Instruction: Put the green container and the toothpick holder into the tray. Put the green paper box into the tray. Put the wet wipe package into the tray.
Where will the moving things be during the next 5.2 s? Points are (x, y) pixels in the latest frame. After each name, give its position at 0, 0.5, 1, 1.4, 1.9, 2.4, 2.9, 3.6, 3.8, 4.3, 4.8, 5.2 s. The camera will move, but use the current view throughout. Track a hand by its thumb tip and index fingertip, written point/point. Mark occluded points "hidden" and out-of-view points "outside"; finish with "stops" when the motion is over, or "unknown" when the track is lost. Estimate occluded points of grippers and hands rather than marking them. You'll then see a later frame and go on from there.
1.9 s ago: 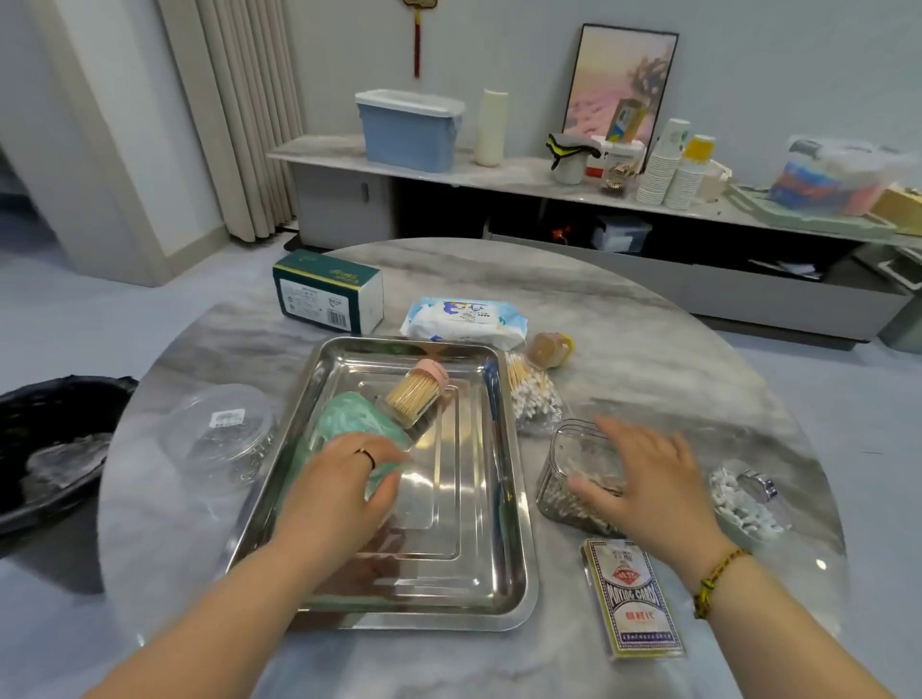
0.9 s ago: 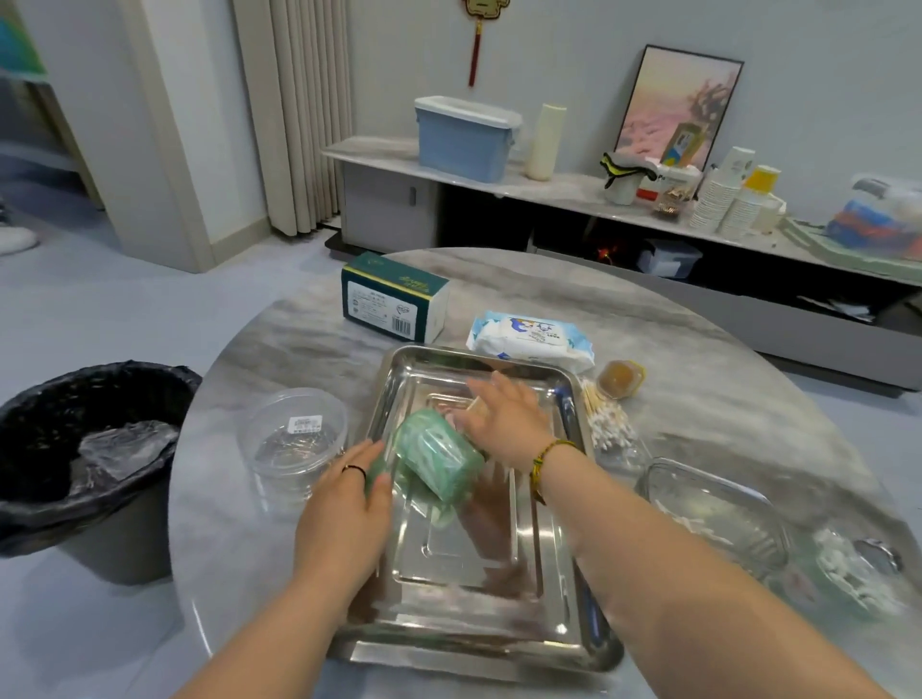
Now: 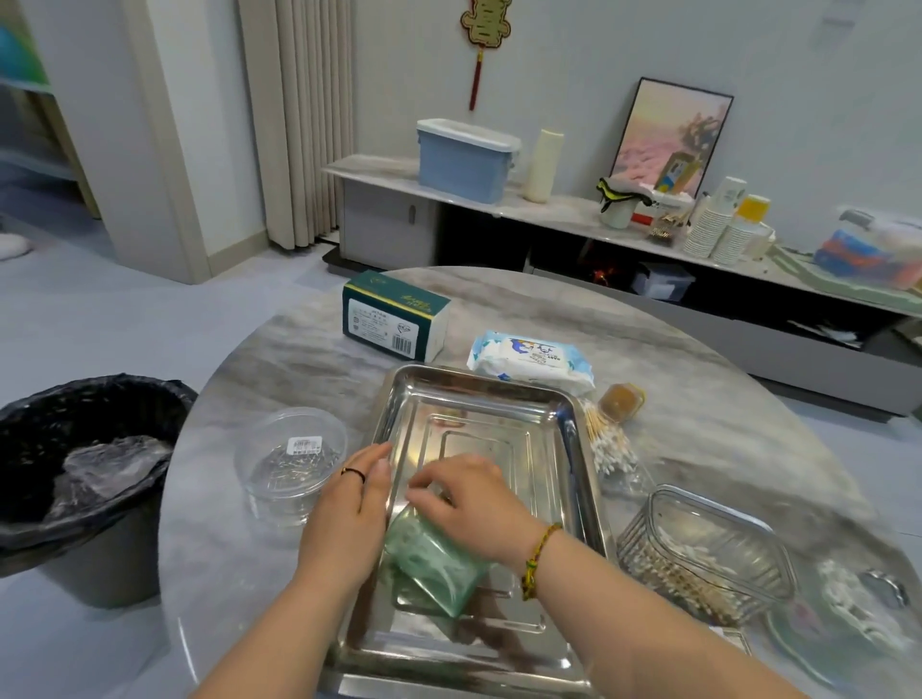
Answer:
green floss pick container: (435, 559) (452, 567) stops
toothpick holder with pink lid: (487, 482) (499, 508) stops
dark green tissue box: (395, 316) (395, 316) (391, 317) (411, 316) (460, 343) (469, 406) (460, 409) (456, 398) (468, 405) stops
blue wet wipe package: (530, 362) (530, 362) (530, 362) (530, 362) (530, 362) (530, 362) (530, 362) (530, 362) (513, 351) (513, 354) (528, 361) (539, 366)
left hand: (381, 453)/(392, 430) (395, 442)/(393, 414) (410, 435)/(393, 397) (408, 426)/(394, 393) (398, 442)/(393, 403) (406, 443)/(399, 404) (409, 444)/(398, 402) (414, 448)/(400, 405) (414, 447)/(401, 405) (430, 435)/(413, 379) (439, 451)/(427, 399) (434, 454)/(427, 413)
right hand: (402, 483)/(401, 484) (445, 362)/(455, 321) (404, 333)/(435, 295) (420, 337)/(452, 308) (479, 390)/(504, 336) (497, 452)/(509, 380) (497, 439)/(490, 390) (468, 418)/(481, 367) (522, 359)/(531, 336) (518, 365)/(537, 333) (515, 373)/(540, 357) (521, 371)/(547, 359)

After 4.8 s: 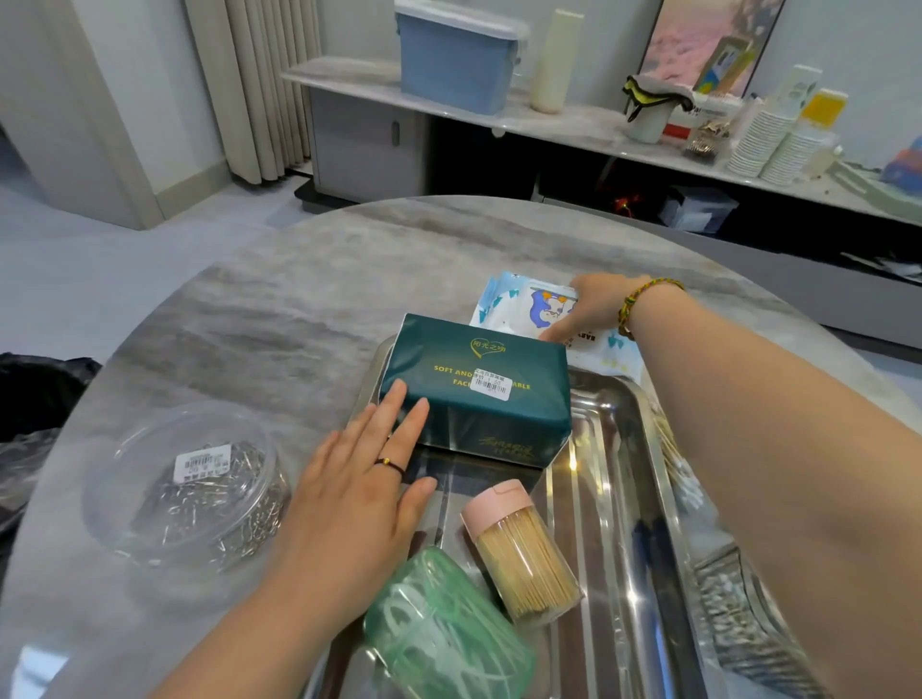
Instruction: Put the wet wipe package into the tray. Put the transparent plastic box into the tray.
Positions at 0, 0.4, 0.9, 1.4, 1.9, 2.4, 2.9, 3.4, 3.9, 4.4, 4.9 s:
toothpick holder with pink lid: (520, 552) (520, 552) (520, 552) (520, 552) (520, 552) (520, 552) (520, 552) (520, 552) (520, 552) (520, 552) (563, 552)
blue wet wipe package: (550, 320) (566, 327) (574, 326) (637, 319) (608, 448) (598, 447) (595, 446) (641, 441) stops
transparent rectangular plastic box: (749, 620) (749, 620) (749, 620) (749, 620) (749, 620) (749, 620) (749, 620) (749, 620) (749, 620) (815, 620) (816, 619)
left hand: (428, 472)/(410, 389) (422, 474)/(411, 407) (423, 477)/(414, 412) (419, 463)/(413, 373) (397, 495)/(398, 396) (399, 499)/(402, 393) (413, 481)/(412, 397) (467, 570)/(432, 464) outside/(537, 585) (526, 596)/(474, 528) (616, 574)/(529, 535)
right hand: (534, 338)/(566, 313) (543, 336)/(575, 315) (549, 335)/(591, 310) (617, 301)/(656, 292) (601, 398)/(651, 371) (567, 400)/(577, 342) (553, 402)/(580, 342) (555, 562)/(546, 486) outside/(863, 510) (843, 693)/(821, 502) (827, 670)/(808, 493)

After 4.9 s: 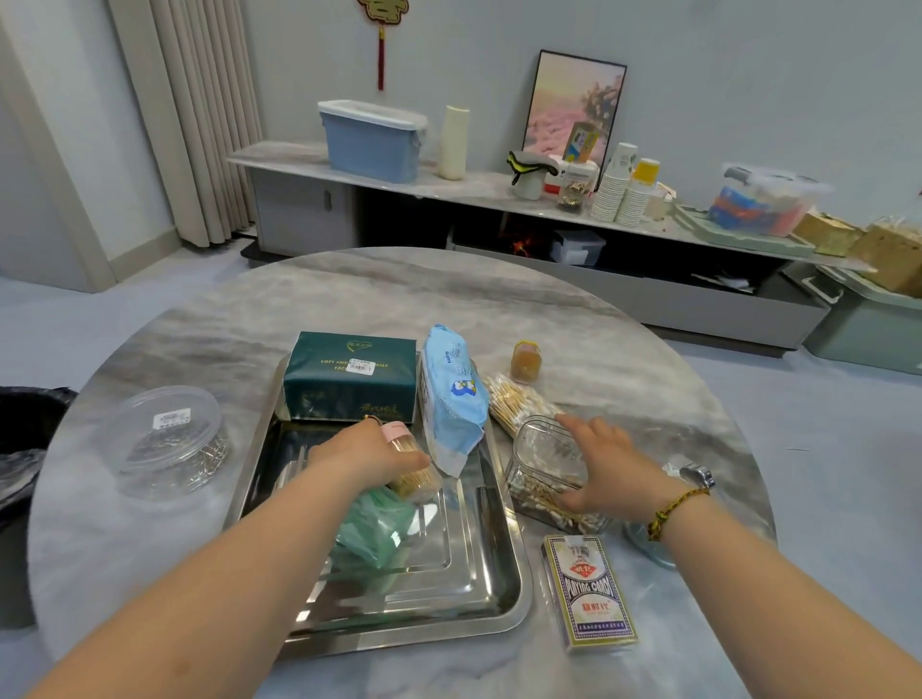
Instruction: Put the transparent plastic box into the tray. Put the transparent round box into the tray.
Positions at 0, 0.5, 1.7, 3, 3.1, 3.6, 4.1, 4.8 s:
toothpick holder with pink lid: (408, 455) (449, 484) (435, 488) stops
transparent rectangular plastic box: (552, 473) (552, 474) (343, 401) (327, 423) (347, 412) stops
transparent round box of pins: (166, 441) (166, 441) (166, 441) (166, 441) (166, 441) (166, 441) (164, 437) (266, 437)
left hand: (432, 458)/(388, 450) (458, 501)/(444, 448) (265, 456)/(245, 409) (269, 443)/(254, 404) (266, 446)/(262, 406) (72, 421)/(31, 419) (93, 424)/(105, 424) (234, 442)/(222, 394)
right hand: (551, 495)/(546, 403) (554, 496)/(547, 408) (351, 424)/(339, 334) (320, 427)/(319, 331) (324, 410)/(320, 331) (208, 433)/(215, 389) (178, 433)/(207, 411) (276, 448)/(291, 397)

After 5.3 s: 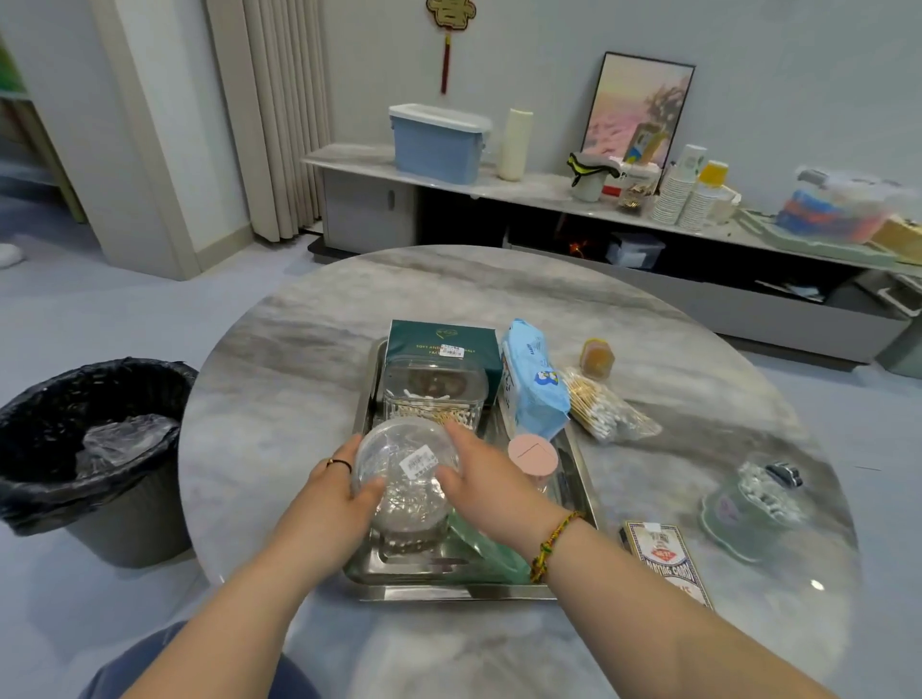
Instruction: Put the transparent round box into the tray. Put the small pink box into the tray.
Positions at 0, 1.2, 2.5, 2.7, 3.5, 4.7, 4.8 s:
transparent round box of pins: (406, 473) (420, 464) (438, 461) stops
small pink box with yellow lid: (596, 359) (596, 359) (596, 359) (595, 349) (582, 335) (499, 398) (499, 397)
left hand: (386, 471)/(378, 428) (421, 481)/(395, 411) (477, 407)/(454, 355) (484, 400)/(451, 366) (475, 407)/(456, 355) (462, 412)/(452, 362) (462, 414)/(452, 362)
right hand: (435, 459)/(436, 415) (466, 466)/(441, 421) (596, 345)/(623, 334) (579, 342)/(611, 343) (581, 337)/(582, 333) (485, 403)/(500, 360) (482, 407)/(501, 361)

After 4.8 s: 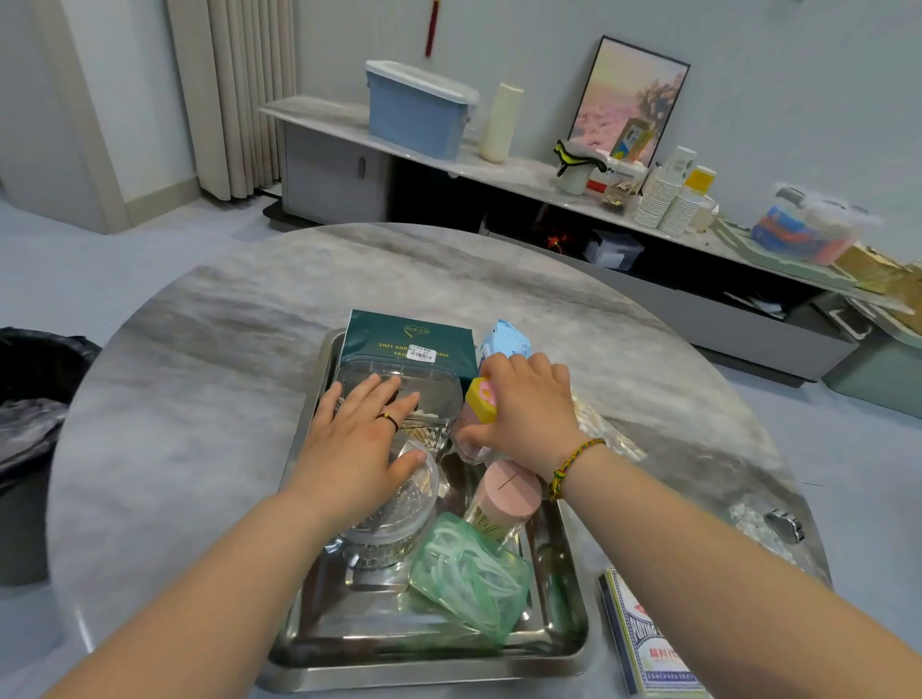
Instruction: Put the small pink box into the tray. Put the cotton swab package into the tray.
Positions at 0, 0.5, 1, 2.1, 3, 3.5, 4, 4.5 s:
green floss pick container: (470, 575) (470, 575) (470, 575) (470, 575) (488, 554) (489, 544) (519, 522) (549, 526)
toothpick holder with pink lid: (504, 500) (504, 500) (504, 500) (504, 499) (477, 448) (476, 441) (495, 438) (495, 438)
left hand: (431, 436)/(423, 371) (432, 435)/(423, 372) (429, 435)/(423, 372) (469, 641)/(493, 480) (486, 606)/(514, 490) (483, 577)/(500, 486) (518, 534)/(508, 446) (543, 505)/(531, 455)
right hand: (455, 426)/(481, 372) (465, 441)/(465, 376) (466, 424)/(463, 369) (497, 522)/(482, 442) (476, 495)/(485, 432) (470, 492)/(488, 431) (550, 498)/(531, 443) (489, 548)/(520, 459)

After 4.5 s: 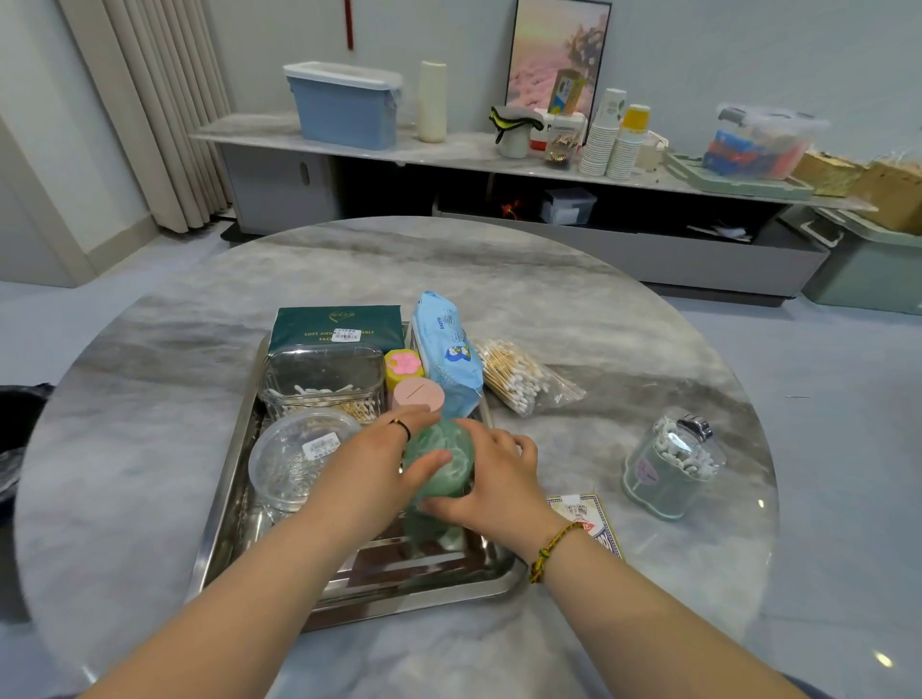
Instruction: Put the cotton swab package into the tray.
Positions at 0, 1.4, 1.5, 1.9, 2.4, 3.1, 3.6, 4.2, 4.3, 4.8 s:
green floss pick container: (439, 461) (461, 431) (448, 436) (403, 429) (404, 420) (393, 418) stops
toothpick holder with pink lid: (418, 398) (382, 400) (364, 379) (317, 392) (334, 408) (448, 454) (451, 438) stops
bag of cotton swabs: (524, 378) (524, 378) (524, 378) (524, 378) (524, 378) (524, 378) (524, 378) (507, 376) (505, 376) (516, 353)
left hand: (453, 448)/(444, 406) (393, 412)/(385, 347) (374, 393)/(356, 320) (339, 413)/(319, 340) (352, 429)/(339, 365) (458, 468)/(456, 387) (437, 462)/(412, 381) (382, 439)/(368, 360) (397, 435)/(369, 363) (386, 440)/(369, 363)
right hand: (411, 496)/(442, 414) (437, 461)/(469, 405) (424, 469)/(454, 409) (381, 462)/(412, 411) (377, 458)/(404, 406) (431, 478)/(454, 427) (435, 461)/(463, 407) (511, 364)/(551, 355) (505, 368)/(540, 371) (517, 366)/(528, 354)

